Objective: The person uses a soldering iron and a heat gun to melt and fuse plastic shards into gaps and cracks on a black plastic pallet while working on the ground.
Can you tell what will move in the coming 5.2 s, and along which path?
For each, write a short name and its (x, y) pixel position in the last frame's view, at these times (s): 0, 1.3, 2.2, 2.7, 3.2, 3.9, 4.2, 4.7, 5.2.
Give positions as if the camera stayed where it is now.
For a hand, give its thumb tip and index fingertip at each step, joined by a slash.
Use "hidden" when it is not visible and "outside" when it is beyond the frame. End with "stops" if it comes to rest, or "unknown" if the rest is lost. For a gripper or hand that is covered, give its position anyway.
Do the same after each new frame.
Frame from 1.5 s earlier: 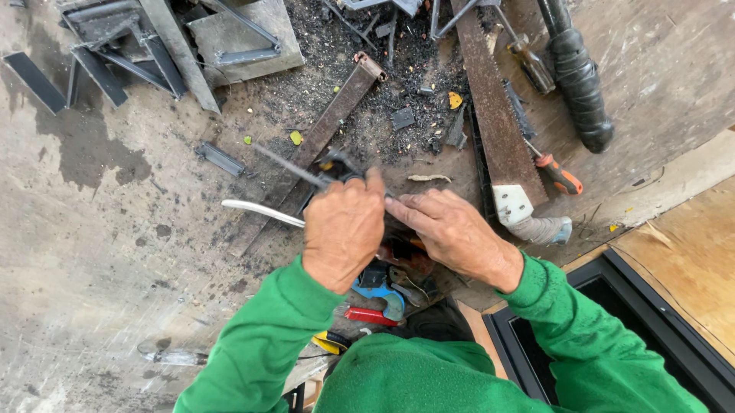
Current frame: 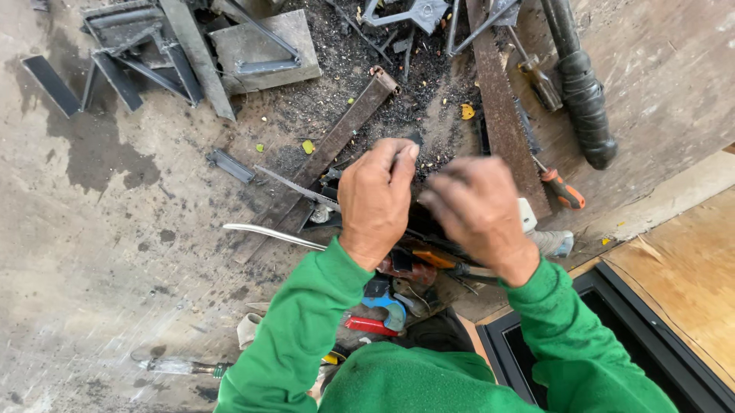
handful of black plastic shards: (411, 141) (381, 186) (415, 202) (413, 180) (418, 185) (396, 186) (386, 186) (367, 187) (299, 292)
long black plastic strip: (418, 218) (418, 218) (418, 218) (406, 199) (349, 210) (349, 210) (349, 210) (349, 210) hidden
left hand: (414, 145)/(411, 138) (386, 184)/(397, 178) (418, 162)/(423, 193) (401, 157)/(422, 167) (399, 153)/(423, 168) (362, 43)/outside (351, 51)/(344, 44) (343, 179)/(372, 170) (254, 297)/(279, 295)
right hand: (428, 192)/(433, 172) (461, 174)/(479, 130) (487, 242)/(469, 218) (475, 191)/(476, 174) (437, 203)/(440, 184) (407, 83)/(418, 30) (411, 99)/(429, 29) (394, 113)/(396, 96) (304, 316)/(300, 310)

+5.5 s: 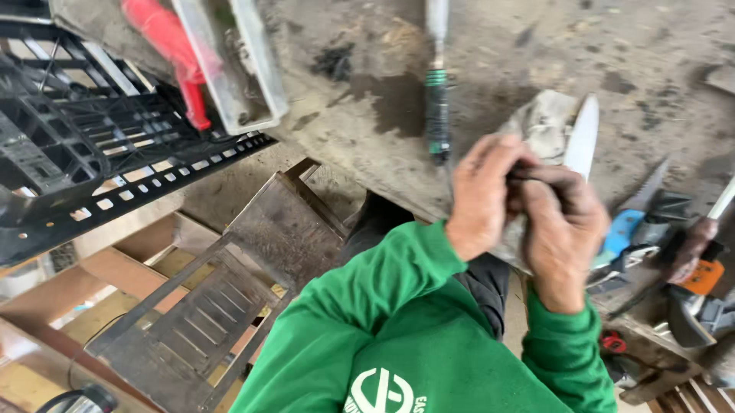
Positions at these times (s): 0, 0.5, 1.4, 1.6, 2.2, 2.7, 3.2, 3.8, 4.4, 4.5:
black plastic pallet: (80, 143) (80, 143) (80, 143) (80, 143) (80, 143) (80, 143) (80, 143) (36, 101) (16, 74) (14, 65)
handful of black plastic shards: (519, 178) (349, 79) (325, 54) (330, 67) stops
left hand: (511, 141)/(522, 156) (315, 84)/(334, 73) (332, 112)/(323, 95) (333, 117)/(330, 102) (281, 165)/(279, 152) (292, 209)/(295, 207) (167, 184)/(166, 183) (222, 189)/(226, 186) (212, 190)/(214, 192) (209, 195)/(212, 195)
right hand: (535, 182)/(531, 179) (347, 85)/(349, 73) (307, 74)/(305, 61) (321, 62)/(319, 54) (285, 158)/(290, 162) (210, 188)/(212, 185) outside (16, 199)/outside (18, 198)/outside (15, 193)/outside

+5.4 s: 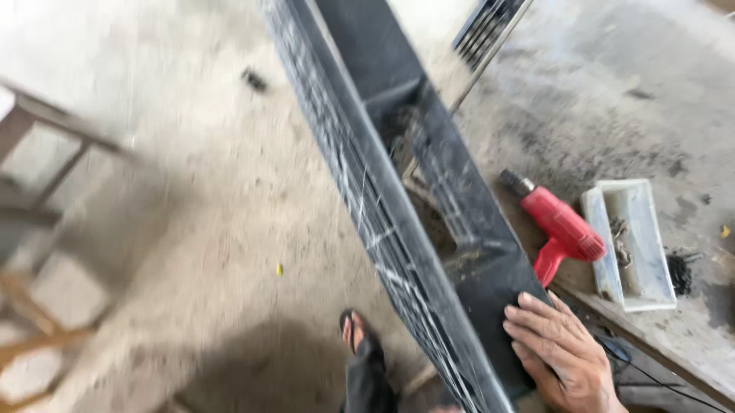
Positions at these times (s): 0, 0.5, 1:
black plastic pallet: (408, 189) (395, 180) (397, 179)
left hand: (414, 366)/(409, 368) (424, 390)/(418, 388) (428, 332)/(409, 306)
right hand: (515, 337)/(510, 319) (517, 340)/(510, 317) (512, 365)/(509, 345)

